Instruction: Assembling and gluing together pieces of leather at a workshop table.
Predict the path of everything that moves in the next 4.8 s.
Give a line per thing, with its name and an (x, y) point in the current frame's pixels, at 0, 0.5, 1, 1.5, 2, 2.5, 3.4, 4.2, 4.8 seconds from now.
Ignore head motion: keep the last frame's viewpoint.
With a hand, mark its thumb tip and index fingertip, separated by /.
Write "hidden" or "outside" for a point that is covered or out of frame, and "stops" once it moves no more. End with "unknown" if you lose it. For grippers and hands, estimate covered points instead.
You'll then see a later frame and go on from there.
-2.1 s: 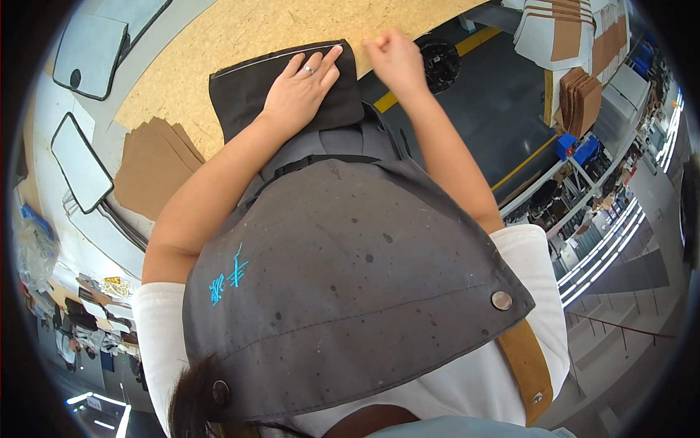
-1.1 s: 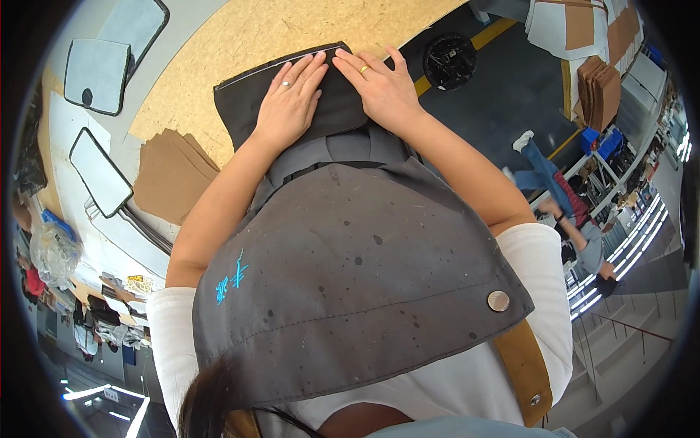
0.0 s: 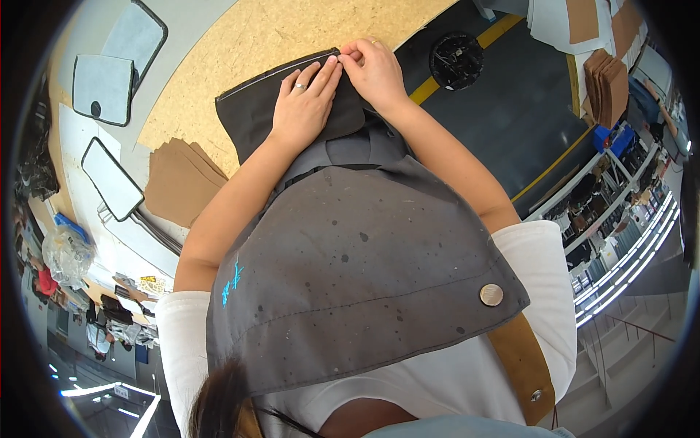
left hand: (329, 95)/(339, 65) (332, 96)/(342, 67) (331, 94)/(341, 64) (329, 88)/(341, 62) (320, 102)/(324, 74) (268, 117)/(251, 97) (271, 119)/(268, 101) (247, 105)/(239, 97) (238, 116)/(236, 111)
right hand: (342, 57)/(347, 57) (341, 49)/(344, 43) (342, 48)/(352, 44) (362, 43)/(369, 42) (362, 76)/(342, 60) (370, 74)/(349, 54) (266, 89)/(257, 77) (251, 100)/(249, 96) (239, 110)/(231, 112)

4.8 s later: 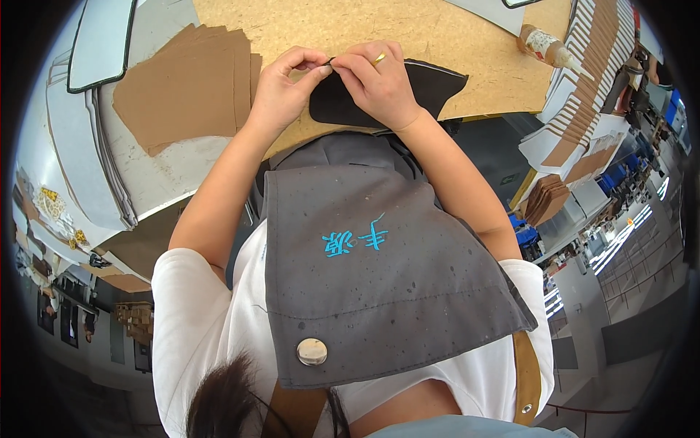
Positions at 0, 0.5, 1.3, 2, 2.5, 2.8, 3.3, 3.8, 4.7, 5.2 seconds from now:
black leather pouch panel with white-lined edge: (383, 93) (396, 84) (425, 98) (429, 138) (432, 118) (445, 111) (452, 133) (457, 149) (487, 213) (490, 189)
left hand: (328, 69)/(326, 63) (310, 60)/(310, 52) (342, 60)/(367, 39) (414, 123)/(436, 128) (419, 84)/(422, 76) (432, 92)/(436, 83) (439, 105)/(455, 84) (450, 125)/(452, 112) (512, 189)/(505, 167) (513, 185)/(516, 169)
right hand: (339, 67)/(340, 64) (366, 59)/(375, 41) (448, 116)/(445, 103) (458, 130)/(453, 117) (472, 115)/(470, 96) (475, 107)/(474, 92) (506, 123)/(505, 118) (511, 132)/(512, 128) (518, 194)/(531, 196) (506, 180)/(525, 176)

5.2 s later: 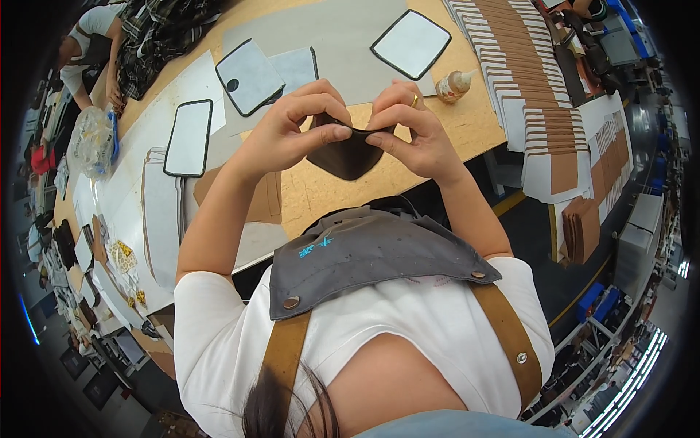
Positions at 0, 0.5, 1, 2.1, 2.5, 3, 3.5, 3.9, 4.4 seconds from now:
black leather pouch panel with white-lined edge: (347, 151) (339, 157) (338, 147) (335, 140) (331, 147) (372, 47) (366, 73) (339, 126) (347, 133)
left hand: (347, 137)/(345, 131) (352, 136)/(347, 132) (356, 137)/(349, 130) (356, 121)/(353, 120) (348, 111)/(348, 111) (268, 93)/(238, 56) (286, 87)/(295, 69) (289, 112)/(307, 99) (324, 140)/(327, 127)
right hand: (367, 148)/(373, 137) (362, 144)/(370, 136) (367, 137)/(370, 132) (355, 130)/(362, 128) (354, 129)/(358, 121) (449, 88)/(442, 76) (412, 108)/(417, 93) (391, 97)/(386, 64) (373, 130)/(371, 121)

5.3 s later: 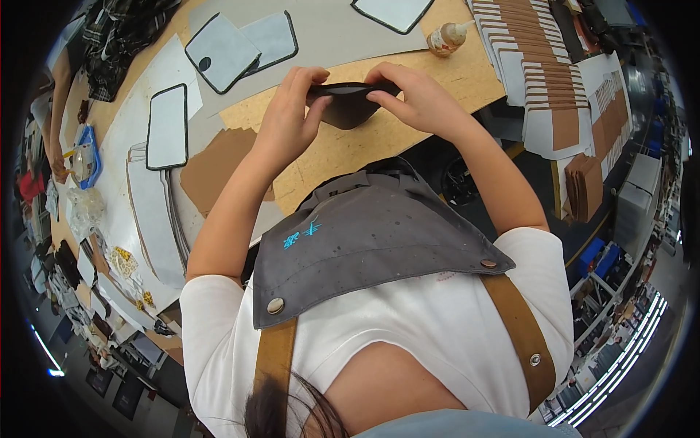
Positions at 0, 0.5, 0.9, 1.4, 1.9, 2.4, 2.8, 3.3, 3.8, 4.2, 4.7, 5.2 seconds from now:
black leather pouch panel with white-lined edge: (350, 103) (344, 98) (348, 99) (345, 96) (359, 124) (344, 119) (339, 120) (337, 121) (335, 123) (317, 125) (325, 134) (322, 134)
left hand: (322, 99)/(325, 76) (311, 84)/(313, 67) (307, 84)/(319, 72) (312, 82)/(316, 73) (317, 84)/(328, 83) (338, 99)/(336, 86) (341, 101)/(339, 90) (338, 117)/(329, 106) (331, 115)/(322, 108) (335, 115)/(329, 110) (323, 126)/(316, 120) (315, 104)/(305, 102)
right hand: (370, 94)/(372, 87) (378, 77)/(374, 70) (388, 74)/(383, 67) (383, 72)/(378, 62) (379, 90)/(377, 81) (366, 106)/(371, 93) (357, 110)/(361, 97) (358, 113)/(362, 104) (357, 118)/(361, 111) (350, 118)/(354, 115) (364, 121)/(361, 108) (367, 110)/(363, 104)

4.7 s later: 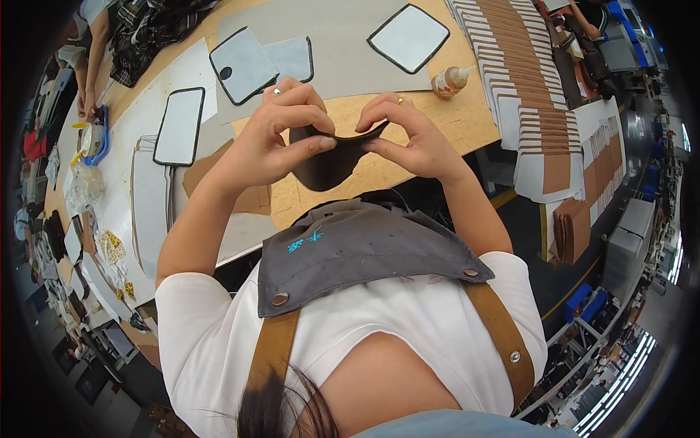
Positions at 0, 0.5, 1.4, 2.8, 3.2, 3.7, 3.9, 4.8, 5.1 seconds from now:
black leather pouch panel with white-lined edge: (328, 158) (324, 158) (312, 155) outside (341, 16) stops
white-backed leather panel with black border: (408, 38) (408, 38) (408, 38) (408, 38) (416, 44) (414, 38) (383, 110) (366, 155) (366, 155)
grey-backed black leather panel with black dot: (243, 66) (243, 66) (243, 66) (243, 66) (245, 70) (215, 60) (239, 60) (352, 128) (361, 126)
left hand: (329, 147)/(324, 142) (325, 127)/(316, 124) (310, 102)/(305, 104) (276, 91)/(271, 76) (269, 104)/(262, 90) (208, 81)/(205, 73) (241, 86)/(249, 67) (333, 97)/(332, 84) (354, 108)/(354, 102)
right hand: (366, 149)/(365, 137) (369, 139)/(367, 133) (367, 138)/(361, 128) outside (409, 77)/(413, 60) (421, 66)/(418, 53) (375, 144)/(371, 127) (365, 128)/(354, 118) (380, 103)/(382, 97)

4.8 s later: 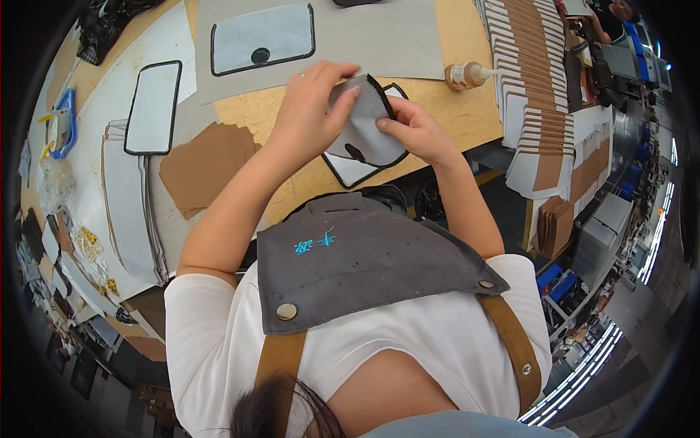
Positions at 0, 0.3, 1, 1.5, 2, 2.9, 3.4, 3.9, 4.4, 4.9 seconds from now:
white-backed leather panel with black border: (359, 153) (359, 153) (359, 153) (359, 153) (359, 153) (359, 153) (361, 140) (364, 130) (333, 113) (333, 113)
grey-backed black leather panel with black dot: (361, 120) (377, 126) (403, 146) (408, 157) (400, 155) (388, 113) (391, 101) (497, 88) (467, 114) (361, 157)
left hand: (349, 90)/(349, 74) (376, 108)/(375, 99) (412, 125)/(414, 121) (421, 127)/(435, 122) (414, 117)/(406, 116) (329, 125)/(324, 116) (340, 183)/(351, 170) (336, 119)/(330, 108) (360, 168)/(353, 179) (308, 134)/(309, 122)
right hand: (377, 123)/(364, 108) (409, 108)/(412, 101) (430, 129)/(432, 125) (445, 125)/(456, 130) (437, 103)/(425, 109) (420, 147)/(431, 125) (410, 131)/(410, 125) (533, 130)/(535, 116) (501, 124)/(500, 108) (388, 136)/(385, 129)

